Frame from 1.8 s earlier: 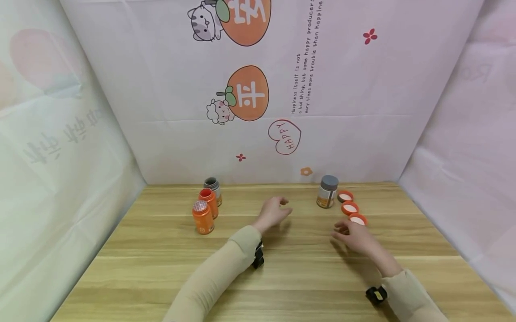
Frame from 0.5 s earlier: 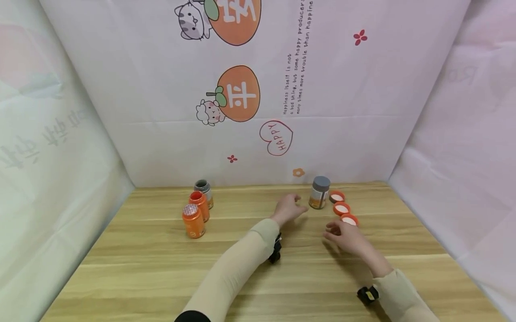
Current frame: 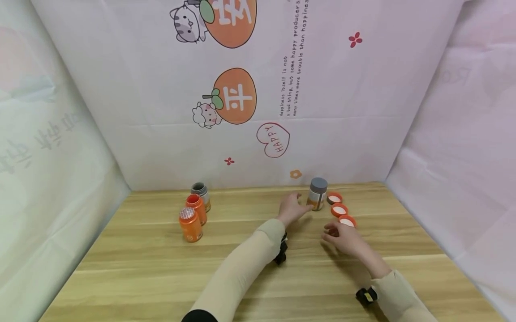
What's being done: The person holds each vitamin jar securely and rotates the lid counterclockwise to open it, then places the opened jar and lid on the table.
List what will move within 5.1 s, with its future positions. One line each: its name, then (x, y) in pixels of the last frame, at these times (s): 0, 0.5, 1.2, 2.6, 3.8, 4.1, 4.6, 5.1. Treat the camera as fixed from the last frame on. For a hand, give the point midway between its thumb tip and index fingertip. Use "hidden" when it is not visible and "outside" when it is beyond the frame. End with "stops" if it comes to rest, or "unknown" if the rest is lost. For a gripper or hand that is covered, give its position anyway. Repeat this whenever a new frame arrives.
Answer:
gray vitamin jar with white label: (316, 198) (316, 198) (316, 198) (312, 201) (291, 205) (285, 206) (277, 208) (272, 213)
gray lid with orange inner rim: (318, 184) (318, 184) (319, 185) (315, 188) (296, 191) (292, 192) (285, 196) (282, 202)
left hand: (312, 200) (317, 197) (323, 195) (320, 200) (299, 203) (293, 204) (285, 208) (281, 214)
right hand: (328, 232) (329, 232) (329, 233) (328, 231) (314, 225) (309, 223) (304, 222) (298, 219)

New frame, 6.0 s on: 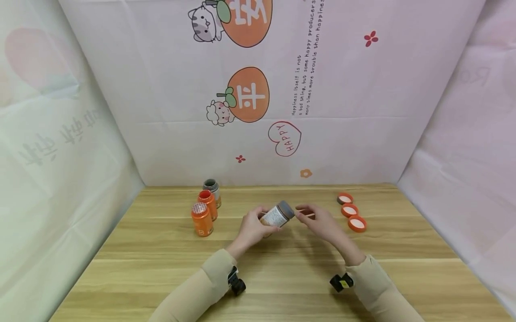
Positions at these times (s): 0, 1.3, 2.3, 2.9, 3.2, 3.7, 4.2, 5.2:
gray vitamin jar with white label: (274, 218) (278, 229) stops
gray lid with orange inner rim: (286, 210) (292, 224) stops
left hand: (282, 220) (286, 233) stops
right hand: (300, 211) (289, 217) (289, 219) (290, 222) (290, 222) (289, 224) (290, 220) (293, 221)

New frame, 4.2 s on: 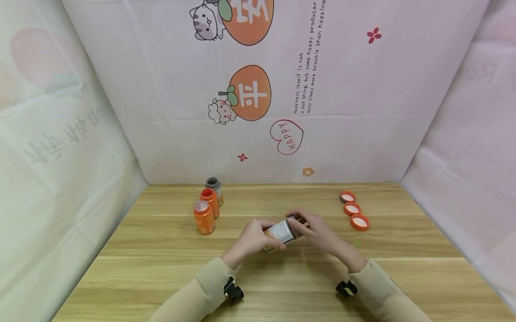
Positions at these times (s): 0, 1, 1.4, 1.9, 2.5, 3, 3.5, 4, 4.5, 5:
right hand: (292, 219) (295, 220) (295, 223) (297, 228) (296, 220) (299, 222) (298, 223) (298, 225) (299, 228) (299, 221)

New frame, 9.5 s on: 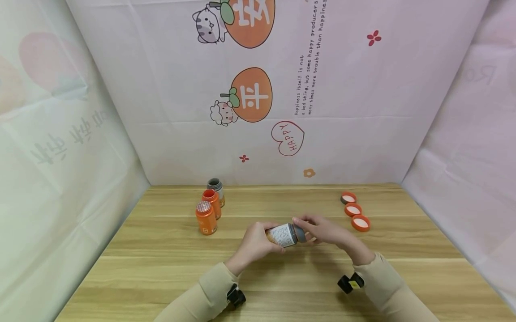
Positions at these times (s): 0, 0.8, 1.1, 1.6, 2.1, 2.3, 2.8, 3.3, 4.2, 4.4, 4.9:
gray vitamin jar with white label: (281, 235) (282, 235) (281, 235) (280, 234) (276, 232) (273, 230) (265, 228) (257, 230) (243, 232) (240, 231) (231, 232)
gray lid with orange inner rim: (300, 232) (299, 230) (299, 230) (300, 227) (303, 227) (305, 226) (311, 225) (315, 224) (333, 228) (337, 230) (346, 231)
left hand: (290, 239) (290, 239) (290, 239) (288, 238) (286, 236) (283, 235) (275, 233) (267, 232) (254, 232) (250, 231) (241, 232)
right hand: (299, 222) (299, 227) (299, 228) (302, 228) (306, 226) (307, 224) (312, 224) (318, 223) (334, 227) (337, 229) (346, 231)

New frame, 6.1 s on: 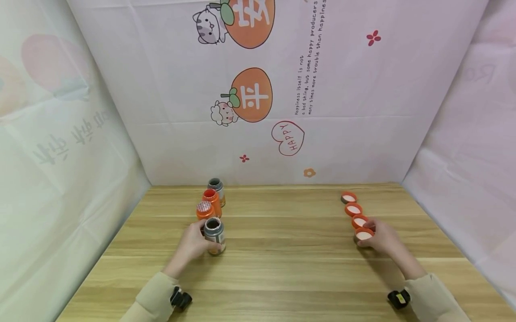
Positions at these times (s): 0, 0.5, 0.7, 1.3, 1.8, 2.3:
gray vitamin jar with white label: (214, 236) (208, 237) (207, 237) (203, 237) stops
left hand: (224, 236) (217, 238) (215, 238) (212, 237) (210, 235) (209, 233)

